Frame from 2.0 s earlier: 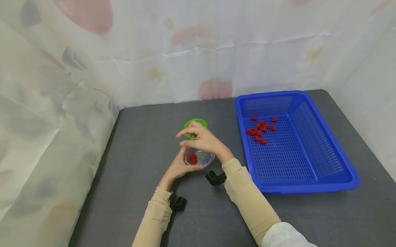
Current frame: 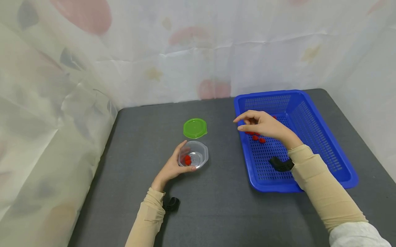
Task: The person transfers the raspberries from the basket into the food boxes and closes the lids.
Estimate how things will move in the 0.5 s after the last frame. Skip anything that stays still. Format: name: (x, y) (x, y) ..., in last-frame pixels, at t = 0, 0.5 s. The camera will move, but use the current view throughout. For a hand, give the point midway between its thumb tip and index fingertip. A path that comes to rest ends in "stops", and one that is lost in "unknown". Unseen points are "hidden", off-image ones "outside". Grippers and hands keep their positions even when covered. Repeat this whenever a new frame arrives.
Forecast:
right hand: (233, 126) (248, 126)

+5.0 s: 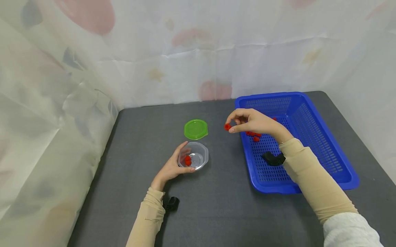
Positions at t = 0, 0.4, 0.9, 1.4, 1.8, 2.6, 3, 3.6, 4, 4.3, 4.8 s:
red raspberry: (228, 127) (215, 128) (196, 131) (180, 142) (177, 144) (185, 145) (187, 147) (189, 151) (189, 151) (189, 150) (196, 157)
right hand: (225, 128) (211, 129) (193, 133) (176, 144) (174, 145) (180, 147) (182, 148) (184, 152) stops

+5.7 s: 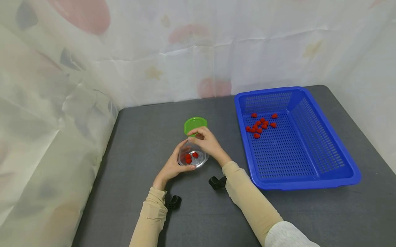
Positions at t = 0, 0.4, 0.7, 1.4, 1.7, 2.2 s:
right hand: (184, 138) (180, 135) (177, 132) (172, 129) (179, 127) (207, 126)

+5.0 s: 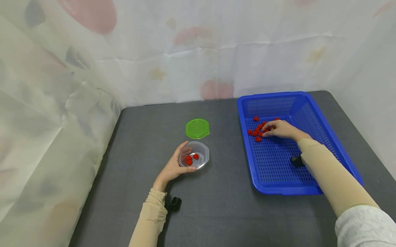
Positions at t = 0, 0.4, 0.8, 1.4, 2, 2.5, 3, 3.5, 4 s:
red raspberry: (260, 134) (260, 134) (259, 134) (262, 130) (261, 127) (256, 123) (248, 123) (235, 123) hidden
right hand: (259, 134) (259, 135) (257, 135) (260, 132) (260, 128) (254, 124) (245, 124) (233, 125) unknown

